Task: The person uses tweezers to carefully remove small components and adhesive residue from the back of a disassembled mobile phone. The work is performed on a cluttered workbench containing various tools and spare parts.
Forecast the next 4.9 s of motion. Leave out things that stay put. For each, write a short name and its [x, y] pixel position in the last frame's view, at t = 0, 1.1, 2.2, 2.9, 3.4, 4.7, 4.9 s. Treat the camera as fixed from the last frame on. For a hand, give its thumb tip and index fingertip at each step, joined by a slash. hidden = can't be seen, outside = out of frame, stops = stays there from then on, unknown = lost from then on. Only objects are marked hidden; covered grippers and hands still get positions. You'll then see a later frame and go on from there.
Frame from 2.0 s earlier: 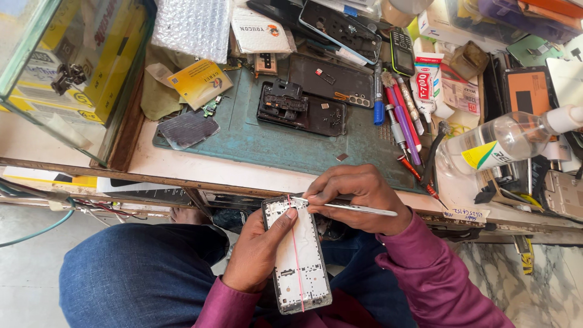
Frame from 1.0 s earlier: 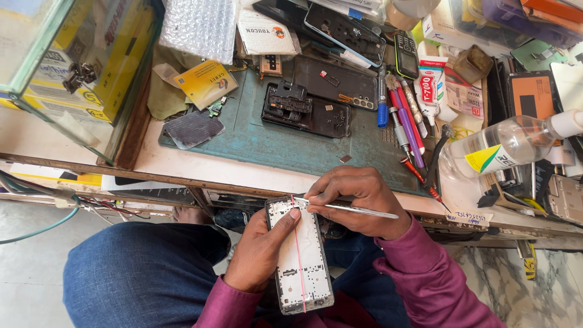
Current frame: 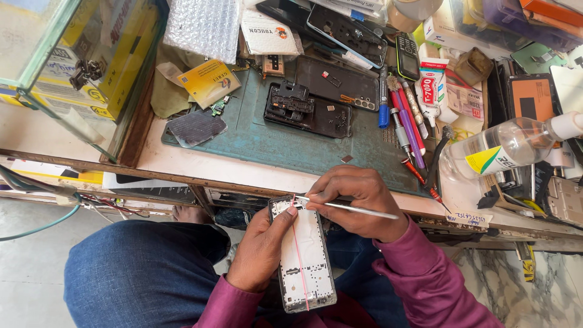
metal tweezers: [348, 207] [378, 198] [362, 196] [357, 205] [350, 200] [338, 206] [336, 207]
left hand: [291, 210]/[307, 210] [289, 211]/[300, 206] [300, 218]/[311, 215] [302, 214]/[310, 210] [301, 210]/[312, 209] stops
right hand: [311, 209]/[326, 205] [343, 203]/[349, 196] [334, 198]/[323, 180] [323, 207]/[323, 199] [316, 202]/[322, 197] [305, 208]/[307, 199] [301, 210]/[303, 201]

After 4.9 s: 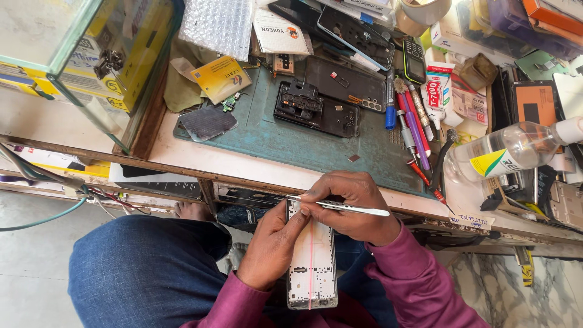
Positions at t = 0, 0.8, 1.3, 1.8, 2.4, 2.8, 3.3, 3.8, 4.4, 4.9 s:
disassembled phone with pink rubber band: [312, 253] [310, 254] [309, 253] [308, 254] [309, 255] [308, 255] [308, 255] [308, 256] [313, 255] [308, 265]
metal tweezers: [341, 206] [353, 200] [353, 196] [355, 201] [357, 203] [357, 201] [357, 209] [343, 207] [347, 204] [388, 157]
left hand: [307, 206]/[315, 204] [306, 210]/[315, 210] [304, 210]/[314, 210] [306, 211]/[317, 210] [305, 212]/[314, 211] [306, 211]/[315, 211] [305, 212]/[315, 211] [304, 212]/[312, 209] [309, 210]/[316, 210] [310, 226]/[317, 223]
right hand: [305, 208]/[308, 200] [316, 201]/[322, 198] [320, 206]/[321, 192] [323, 208]/[328, 200] [323, 209]/[333, 203] [323, 206]/[329, 201] [319, 210]/[330, 205] [312, 209]/[318, 202] [315, 208]/[319, 201] [375, 164]/[393, 157]

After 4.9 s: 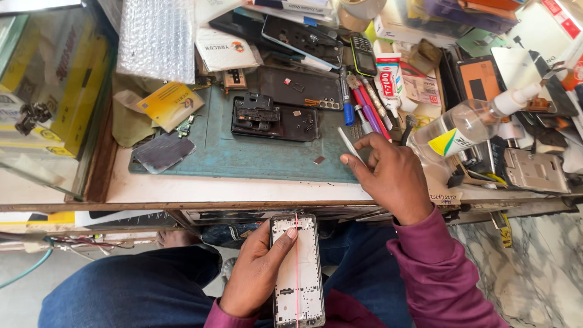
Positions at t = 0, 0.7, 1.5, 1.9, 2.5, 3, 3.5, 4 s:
disassembled phone with pink rubber band: [297, 271] [297, 273] [305, 280] [308, 286] [312, 287] [307, 282] [312, 285] [305, 280]
black cleaning brush: [404, 138] [403, 148] [407, 197] [361, 235] [337, 236] [362, 219] [342, 233] [340, 228]
left hand: [293, 232]/[299, 227] [294, 238]/[302, 232] [311, 246]/[311, 241] [314, 249]/[311, 246] [317, 253]/[319, 244] [311, 245]/[311, 238] [317, 250]/[322, 239] [305, 241]/[310, 239]
right hand: [346, 159]/[362, 149] [409, 121]/[405, 112] [397, 196]/[386, 185] [374, 243]/[355, 223] [355, 246]/[339, 231] [368, 230]/[357, 216] [355, 241]/[344, 227] [354, 237]/[345, 223]

